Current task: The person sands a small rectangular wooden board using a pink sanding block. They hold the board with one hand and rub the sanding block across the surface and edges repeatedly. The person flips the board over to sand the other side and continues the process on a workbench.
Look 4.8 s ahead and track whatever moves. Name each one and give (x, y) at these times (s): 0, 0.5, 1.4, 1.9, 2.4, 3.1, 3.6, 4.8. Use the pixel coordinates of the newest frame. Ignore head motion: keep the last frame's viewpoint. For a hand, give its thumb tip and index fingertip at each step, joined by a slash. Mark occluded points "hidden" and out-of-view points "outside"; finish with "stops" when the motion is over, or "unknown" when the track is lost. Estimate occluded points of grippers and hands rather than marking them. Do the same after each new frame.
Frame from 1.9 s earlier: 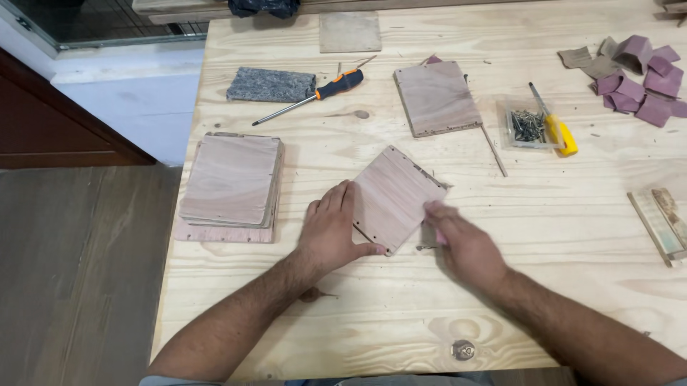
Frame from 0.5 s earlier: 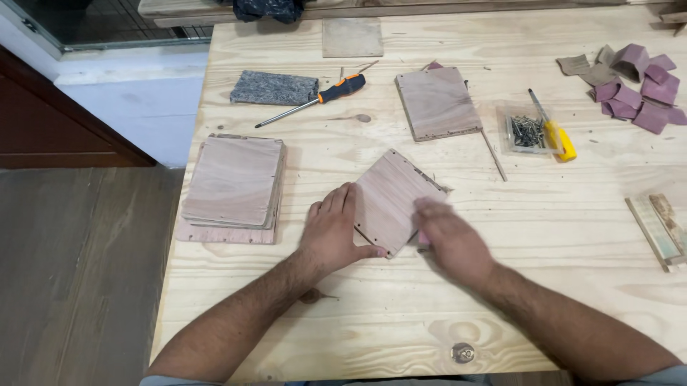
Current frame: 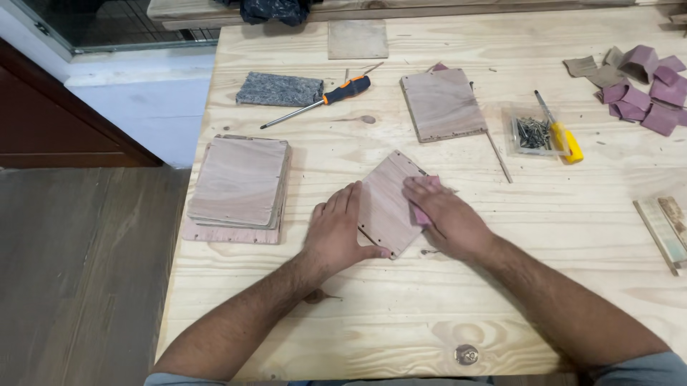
pink sandpaper piece: (422, 195) (386, 195) (396, 162) (387, 170) (382, 191) (400, 159) (376, 184) (376, 189)
right hand: (424, 219)/(404, 189) (385, 221)/(370, 187) (393, 185)/(379, 161) (385, 192)/(369, 169) (382, 219)/(363, 189) (391, 179)/(383, 156) (367, 202)/(363, 199) (373, 214)/(358, 186)

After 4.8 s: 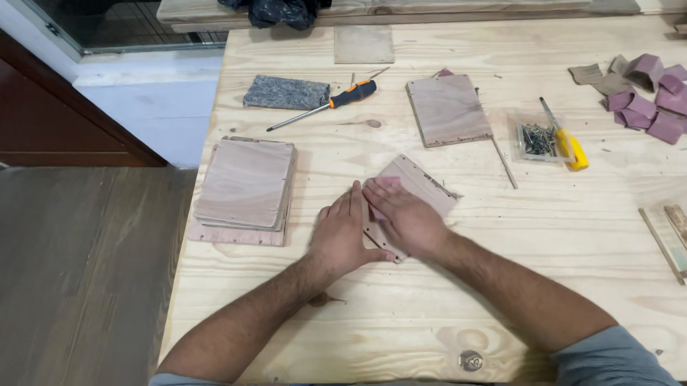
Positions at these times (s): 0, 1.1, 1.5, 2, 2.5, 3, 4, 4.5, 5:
pink sandpaper piece: (382, 193) (415, 237) (451, 206) (424, 190) (403, 167) (391, 175) (389, 180) (404, 165) (392, 170)
right hand: (379, 218)/(364, 190) (418, 268)/(395, 246) (446, 233)/(431, 208) (423, 214)/(405, 187) (397, 189)/(387, 167) (388, 199)/(374, 179) (389, 204)/(374, 183) (400, 187)/(392, 163) (391, 193)/(377, 170)

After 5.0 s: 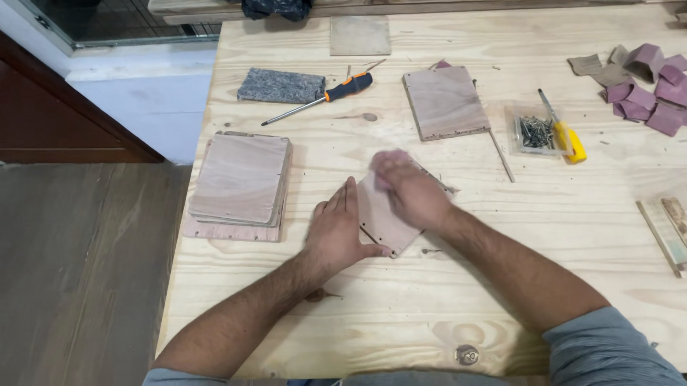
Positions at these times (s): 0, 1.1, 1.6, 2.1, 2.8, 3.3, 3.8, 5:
pink sandpaper piece: (389, 164) (397, 236) (422, 206) (445, 194) (391, 233) (409, 191) (401, 172) (395, 153)
left hand: (389, 252)/(351, 182) (378, 242)/(360, 189) (361, 221)/(358, 189) (362, 215)/(359, 188) (360, 215)/(357, 188) (345, 208)/(353, 187) stops
right hand: (387, 187)/(374, 164) (402, 267)/(380, 251) (417, 236)/(404, 223) (441, 219)/(424, 196) (391, 264)/(372, 245) (397, 217)/(390, 198) (398, 195)/(383, 179) (395, 174)/(379, 152)

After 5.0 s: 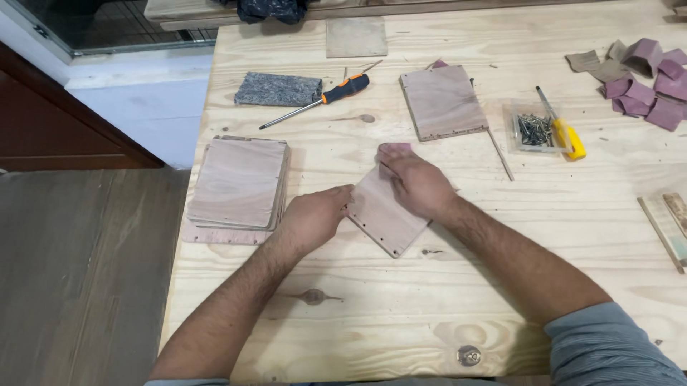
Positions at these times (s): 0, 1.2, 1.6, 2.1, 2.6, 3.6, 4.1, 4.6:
pink sandpaper piece: (393, 154) (416, 188) (406, 235) (405, 239) (403, 223) (418, 194) (396, 178) (377, 178)
left hand: (344, 210)/(351, 191) (340, 211)/(350, 191) (340, 211)/(350, 190) (339, 212)/(350, 190) (343, 211)/(352, 192) (343, 213)/(352, 195) (344, 211)/(350, 202) (343, 211)/(342, 209)
right hand: (393, 175)/(377, 154) (406, 216)/(398, 204) (410, 262)/(391, 251) (411, 268)/(388, 252) (413, 235)/(399, 220) (418, 219)/(400, 196) (391, 196)/(382, 188) (377, 198)/(368, 198)

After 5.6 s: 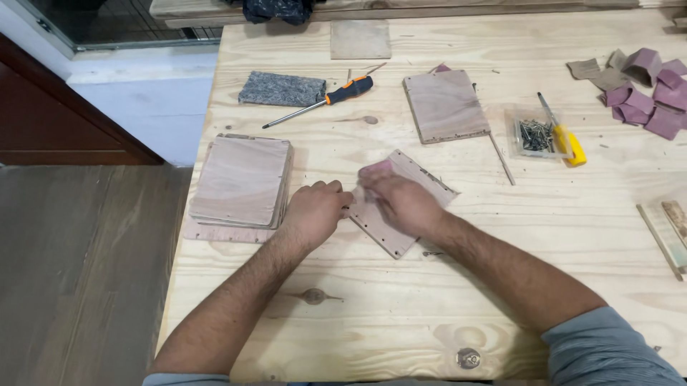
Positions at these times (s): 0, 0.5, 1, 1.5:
pink sandpaper piece: (376, 175) (389, 162) (398, 156) (394, 207)
right hand: (372, 196)/(358, 184) (390, 186)/(377, 175) (399, 177)/(384, 158) (392, 234)/(384, 228)

